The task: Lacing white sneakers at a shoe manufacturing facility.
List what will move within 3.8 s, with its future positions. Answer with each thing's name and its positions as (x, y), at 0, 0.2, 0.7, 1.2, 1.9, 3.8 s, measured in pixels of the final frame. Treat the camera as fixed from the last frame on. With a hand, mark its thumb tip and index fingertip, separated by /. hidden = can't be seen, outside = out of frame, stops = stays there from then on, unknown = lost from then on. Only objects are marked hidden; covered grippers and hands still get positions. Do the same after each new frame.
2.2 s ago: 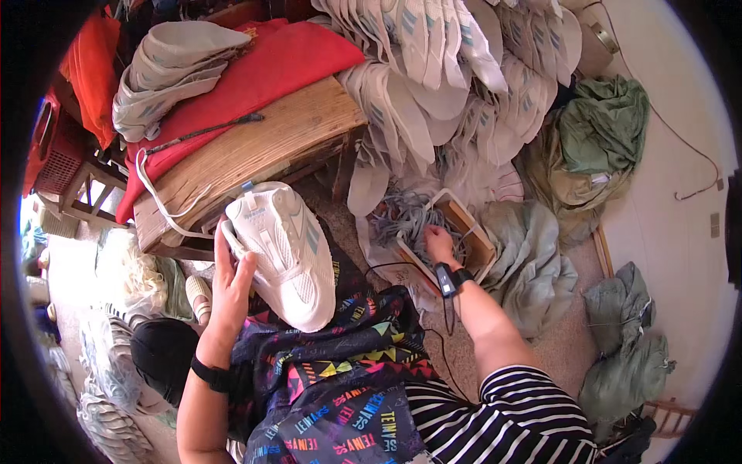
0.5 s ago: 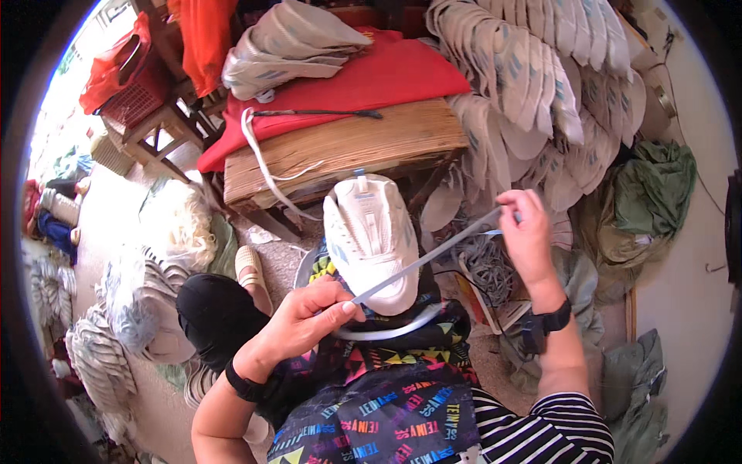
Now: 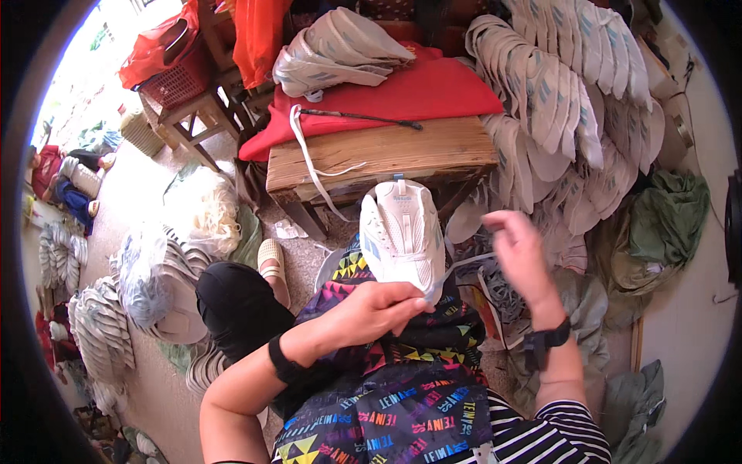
blue-gray flat shoelace: (458, 262) (426, 277) (417, 272) (444, 249) (432, 248) (411, 257)
left hand: (422, 302)/(423, 316) (429, 287)/(424, 307) (416, 272)/(418, 295) (403, 273)/(405, 253) (401, 278)/(402, 249) (126, 306)/(121, 302)
right hand: (501, 235)/(492, 219) (438, 254)/(423, 250) (421, 277)/(416, 270) (432, 251)/(435, 246) (417, 248)/(425, 245) (573, 326)/(571, 326)

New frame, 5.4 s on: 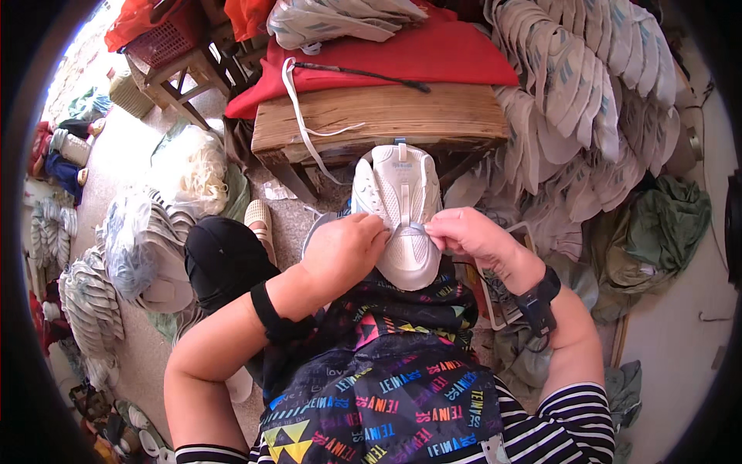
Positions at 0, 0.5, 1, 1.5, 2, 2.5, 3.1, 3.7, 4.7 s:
blue-gray flat shoelace: (408, 230) (403, 232) (407, 226) (408, 223) (404, 216) (406, 214) (407, 219) (402, 198) (503, 189)
left hand: (383, 239)/(374, 235) (372, 240)/(381, 220) (379, 230)/(373, 222) (381, 215)/(379, 214) (394, 173)/(391, 188) (399, 187)/(397, 188) (399, 194)/(398, 194) (397, 197)/(396, 189) (438, 245)/(441, 270)
right hand: (429, 227)/(439, 245) (428, 227)/(426, 210) (437, 227)/(422, 203) (434, 227)/(424, 203) (427, 223)/(430, 205) (420, 202)/(424, 203) (422, 215)/(426, 214) (407, 194)/(405, 192) unknown

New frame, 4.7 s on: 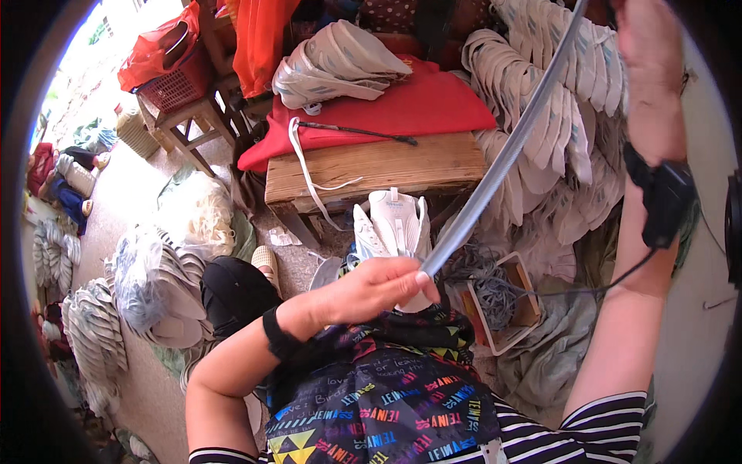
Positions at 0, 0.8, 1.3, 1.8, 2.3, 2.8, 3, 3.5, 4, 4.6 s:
blue-gray flat shoelace: (461, 226) (380, 264) (389, 259) (379, 256) (389, 215) (386, 222) (379, 221) (355, 223) (394, 257) (396, 260)
left hand: (424, 276)/(430, 298) (375, 292)/(361, 291) (363, 259)/(354, 271) (339, 216)/(335, 246) (349, 27)/(345, 91) (355, 102)/(359, 148) (328, 95)/(333, 137) (242, 100)/(256, 122) (124, 248)/(125, 237) (280, 235)/(285, 226)

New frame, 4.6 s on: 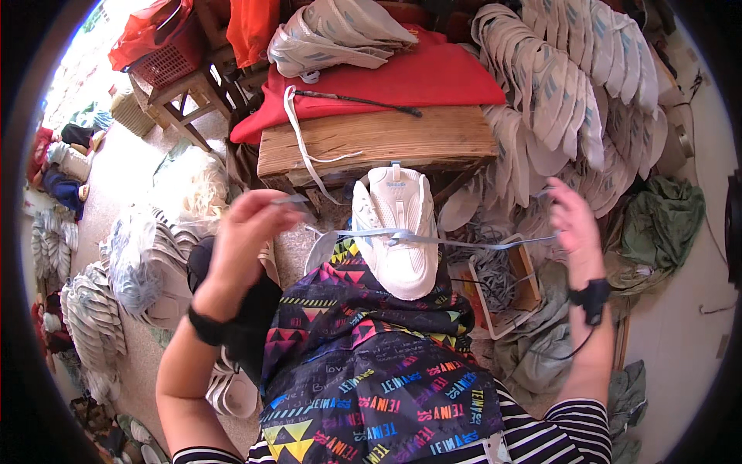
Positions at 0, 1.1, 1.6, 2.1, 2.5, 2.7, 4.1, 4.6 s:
blue-gray flat shoelace: (401, 237) (404, 240) (402, 241) (403, 237) (402, 238) (401, 233) (484, 202) (374, 216)
left hand: (277, 206)/(283, 197) (374, 242)/(372, 261) (379, 241)/(369, 242) (375, 242)/(378, 226) (385, 230)/(376, 229) (387, 219)/(378, 223) (443, 249)/(446, 276) (361, 219)/(365, 236)
right hand: (556, 192)/(552, 180) (431, 230)/(435, 231) (432, 231)/(429, 225) (430, 230)/(424, 217) (415, 230)/(421, 224) (408, 217)/(416, 218) unknown

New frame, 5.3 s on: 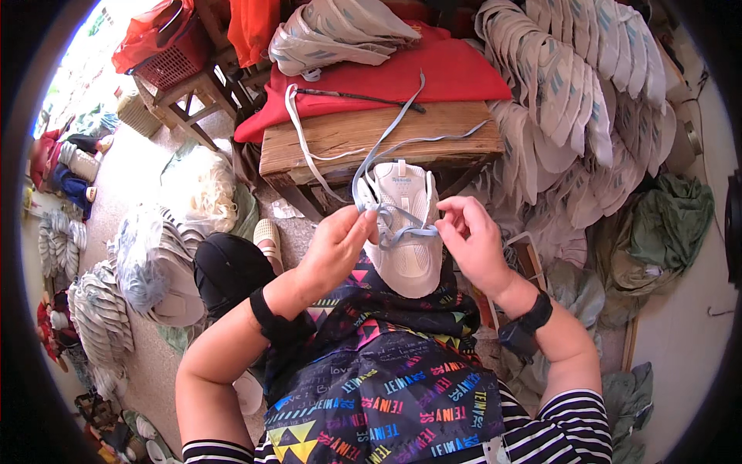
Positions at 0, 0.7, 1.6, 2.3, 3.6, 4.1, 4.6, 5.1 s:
blue-gray flat shoelace: (392, 226) (398, 236) (403, 226) (400, 229) (404, 234) (403, 230) (402, 229) (465, 182)
left hand: (373, 215)/(373, 237) (426, 94)/(443, 161) (146, 208)/(147, 205) (328, 199)/(341, 202) (372, 225)/(373, 209) (379, 226)/(371, 222) (415, 170)/(405, 176) (437, 201)/(439, 230)
right hand: (436, 229)/(439, 216) (409, 256)/(405, 233) (626, 154)/(620, 140) (456, 207)/(451, 199) (435, 211)/(425, 201) (422, 223)/(430, 215) (417, 209)/(416, 220) unknown

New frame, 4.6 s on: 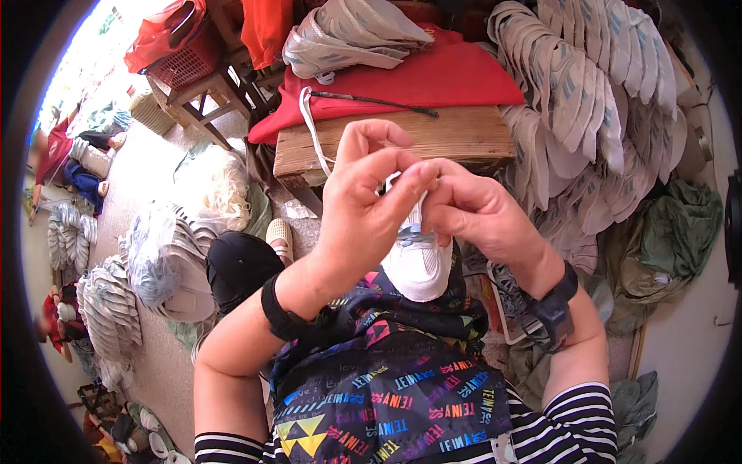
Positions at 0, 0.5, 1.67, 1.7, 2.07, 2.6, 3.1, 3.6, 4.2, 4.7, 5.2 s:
blue-gray flat shoelace: (413, 232) (475, 188) (411, 204) (407, 204) (412, 220) (415, 222) stops
left hand: (427, 174)/(417, 181) (448, 205)/(450, 234) (409, 143)/(435, 163) (387, 133)/(412, 149) (248, 173)/(259, 174) (145, 192)/(149, 183) (351, 200)/(365, 205) (382, 225)/(383, 239) (387, 223)/(380, 230) (383, 222)/(383, 211) (406, 207)/(401, 215)

